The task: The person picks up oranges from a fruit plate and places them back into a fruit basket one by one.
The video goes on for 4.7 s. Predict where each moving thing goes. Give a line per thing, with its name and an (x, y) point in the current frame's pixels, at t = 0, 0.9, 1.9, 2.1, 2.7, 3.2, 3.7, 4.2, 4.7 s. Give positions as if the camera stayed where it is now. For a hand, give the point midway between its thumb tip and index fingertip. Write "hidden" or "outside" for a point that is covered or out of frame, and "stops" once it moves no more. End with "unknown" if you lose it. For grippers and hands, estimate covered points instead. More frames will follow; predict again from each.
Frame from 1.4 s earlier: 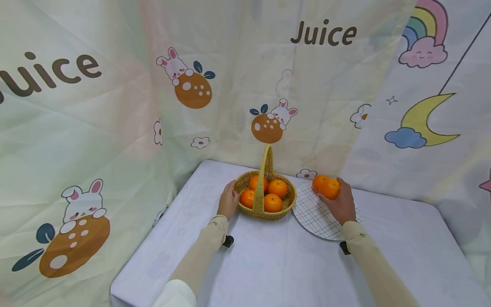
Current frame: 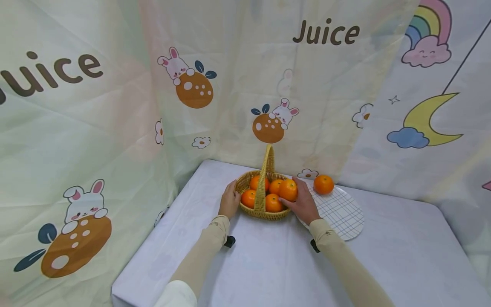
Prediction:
orange: (288, 190) (280, 187) (264, 182) stops
right hand: (289, 188) (282, 185) (265, 181) (265, 181) (268, 181) (272, 181) (288, 180) (309, 180) (328, 177)

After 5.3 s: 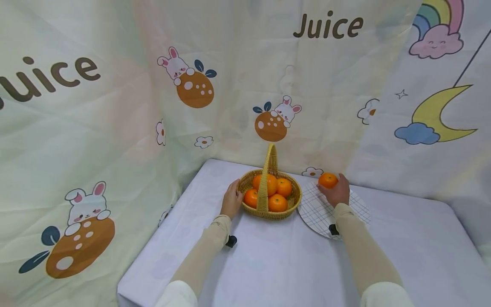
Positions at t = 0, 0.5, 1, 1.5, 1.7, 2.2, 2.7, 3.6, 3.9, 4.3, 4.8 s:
orange: (328, 181) (327, 182) (326, 182) (326, 181) (325, 182) (326, 181) (301, 177) (240, 168) (222, 169) (208, 167) (202, 171)
right hand: (333, 180) (333, 182) (332, 181) (331, 181) (332, 182) (331, 180) (327, 181) (301, 170) (301, 172) (312, 173) (325, 179)

